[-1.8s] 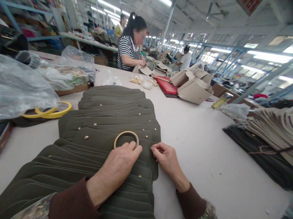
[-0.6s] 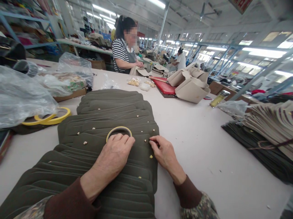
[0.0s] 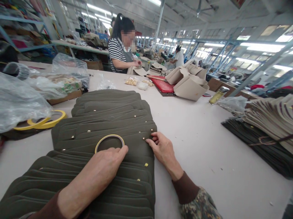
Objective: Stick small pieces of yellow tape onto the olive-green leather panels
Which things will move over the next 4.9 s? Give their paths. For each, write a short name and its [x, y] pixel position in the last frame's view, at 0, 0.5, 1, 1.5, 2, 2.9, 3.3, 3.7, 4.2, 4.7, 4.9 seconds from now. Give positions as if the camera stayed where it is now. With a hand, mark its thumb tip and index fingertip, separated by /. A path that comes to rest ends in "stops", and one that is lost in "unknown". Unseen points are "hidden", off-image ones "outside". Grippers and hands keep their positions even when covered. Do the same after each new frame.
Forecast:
thin yellow tape roll: [110, 147] [119, 147] [123, 151] [125, 150] [123, 149] [124, 149] [123, 149] [125, 149] [120, 145] [120, 145] [114, 138]
left hand: [116, 156]/[123, 159] [129, 158]/[135, 155] [132, 162]/[138, 156] [136, 161]/[137, 167] [132, 160]/[134, 162] [134, 161]/[134, 165] [133, 160]/[141, 146] [132, 161]/[138, 159] [128, 157]/[132, 160] [126, 154]/[131, 156] [124, 147]/[127, 149]
right hand: [149, 139]/[151, 136] [149, 147]/[146, 146] [141, 161]/[136, 164] [144, 154]/[144, 158] [149, 156]/[150, 159] [149, 156]/[148, 161] [147, 155]/[143, 153] [143, 159]/[138, 163] [147, 144]/[148, 146] [146, 144]/[147, 143] [148, 145]/[147, 147]

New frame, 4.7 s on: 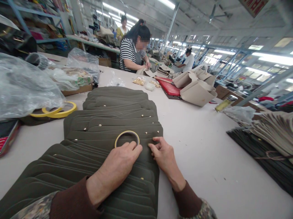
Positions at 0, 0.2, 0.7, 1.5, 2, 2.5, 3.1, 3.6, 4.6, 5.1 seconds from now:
thin yellow tape roll: [127, 142] [123, 134] [121, 134] [133, 144] [132, 146] [127, 147] [128, 154] [128, 155] [133, 150] [130, 149]
small yellow tape piece: [151, 145] [151, 145] hidden hidden [149, 162] hidden hidden hidden hidden hidden
small yellow tape piece: hidden hidden hidden hidden [152, 145] [149, 147] [148, 158] [148, 168] hidden hidden
left hand: [133, 152]/[137, 154] [131, 144]/[133, 147] [130, 145]/[133, 146] [139, 156]/[145, 153] [139, 154]/[140, 158] [130, 162]/[136, 164] [128, 168]/[136, 173] [128, 169]/[136, 172] [138, 163]/[145, 159] [138, 159]/[139, 167]
right hand: [151, 144]/[152, 144] [153, 145]/[152, 148] [149, 155]/[150, 161] [150, 155]/[145, 158] [150, 145]/[150, 148] [149, 147]/[149, 149] [150, 169]/[149, 174] [153, 167]/[152, 169] [150, 162]/[143, 163] [145, 157]/[145, 160]

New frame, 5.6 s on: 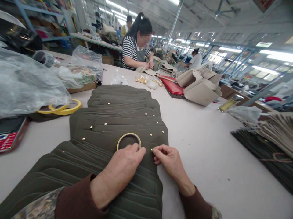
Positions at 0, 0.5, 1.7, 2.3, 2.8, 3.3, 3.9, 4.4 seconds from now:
thin yellow tape roll: [129, 144] [128, 145] [135, 145] [132, 139] [132, 140] [133, 143] [135, 147] [134, 143]
small yellow tape piece: [152, 150] [152, 150] hidden [150, 162] [150, 162] hidden hidden hidden
left hand: [134, 156]/[139, 159] [133, 157]/[139, 158] [141, 156]/[145, 159] [141, 153]/[142, 157] [139, 153]/[141, 156] [141, 156]/[141, 161] [144, 159]/[143, 164] [142, 155]/[146, 157]
right hand: [153, 150]/[153, 153] [156, 148]/[156, 147] [154, 156]/[149, 160] [156, 141]/[156, 143] [152, 142]/[150, 145] [154, 143]/[153, 144] [152, 143]/[150, 146] [156, 153]/[153, 150]

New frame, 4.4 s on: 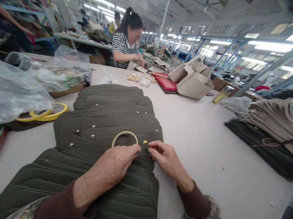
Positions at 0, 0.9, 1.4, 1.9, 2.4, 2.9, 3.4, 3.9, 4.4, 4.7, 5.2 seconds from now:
thin yellow tape roll: [125, 143] [127, 143] [125, 143] [125, 144] [129, 148] [130, 155] [130, 155] [130, 143] [133, 149] [134, 149] [136, 149]
small yellow tape piece: hidden hidden hidden hidden [147, 148] [147, 164] [146, 165] hidden hidden hidden hidden
left hand: [134, 155]/[139, 156] [133, 156]/[138, 152] [133, 153]/[134, 159] [135, 152]/[135, 156] [137, 162]/[137, 167] [136, 173]/[134, 179] [137, 172]/[134, 177] [137, 159]/[140, 160] [142, 161]/[148, 150] [142, 161]/[146, 156] [144, 158]/[145, 163]
right hand: [150, 151]/[146, 148] [144, 155]/[139, 157] [141, 151]/[141, 154] [141, 151]/[141, 154] [148, 145]/[147, 147] [149, 166]/[147, 168] [152, 163]/[151, 163] [149, 169]/[149, 176] [154, 161]/[150, 155] [150, 159]/[146, 162] [155, 149]/[155, 152]

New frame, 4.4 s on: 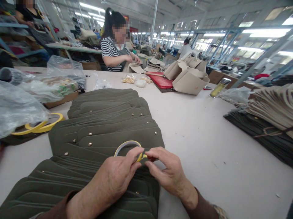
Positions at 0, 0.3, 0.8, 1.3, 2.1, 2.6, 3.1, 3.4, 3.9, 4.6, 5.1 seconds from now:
thin yellow tape roll: [128, 152] [129, 152] [131, 152] [124, 146] [121, 148] [126, 146] [126, 146] [126, 146] [123, 145] stops
small yellow tape piece: hidden hidden [150, 149] [159, 152] [154, 155] [151, 158] hidden hidden hidden hidden hidden
small yellow tape piece: hidden hidden hidden hidden hidden hidden hidden hidden [140, 147] [146, 141] [147, 142]
left hand: [137, 164]/[143, 152] [138, 163]/[142, 158] [139, 161]/[141, 165] [134, 155]/[137, 156] [132, 157]/[136, 160] [136, 155]/[141, 153] [137, 158]/[141, 145] [135, 158]/[139, 157] [134, 153]/[137, 157] [131, 153]/[135, 155] [131, 153]/[134, 155]
right hand: [150, 163]/[145, 157] [146, 161]/[142, 164] [151, 150]/[152, 153] [160, 151]/[160, 154] [159, 151]/[159, 155] [155, 159]/[152, 161] [145, 156]/[139, 155] [144, 155]/[140, 159] [140, 150]/[141, 152] [147, 139]/[147, 143] [151, 140]/[150, 143]

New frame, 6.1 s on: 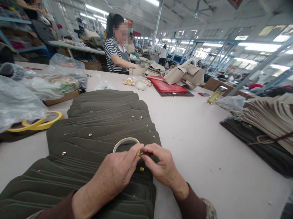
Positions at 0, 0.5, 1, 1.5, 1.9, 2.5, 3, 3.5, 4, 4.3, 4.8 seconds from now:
thin yellow tape roll: [126, 149] [125, 150] [122, 147] [122, 147] [122, 147] [123, 149] [123, 149] [123, 149] [122, 143] [124, 140] [123, 144]
left hand: [137, 158]/[142, 146] [137, 159]/[138, 164] [128, 157]/[133, 160] [128, 158]/[133, 161] [129, 158]/[132, 161] [130, 161]/[134, 163] [130, 162]/[134, 164] [131, 162]/[134, 164] [128, 152]/[133, 155] [133, 150]/[134, 153] [133, 153]/[133, 158]
right hand: [145, 157]/[141, 154] [145, 153]/[145, 156] [160, 154]/[160, 158] [158, 155]/[157, 158] [161, 157]/[161, 159] [156, 158]/[154, 157] [144, 171]/[141, 172] [147, 159]/[143, 159] [162, 152]/[159, 150] [159, 159]/[156, 160] [159, 151]/[156, 146]

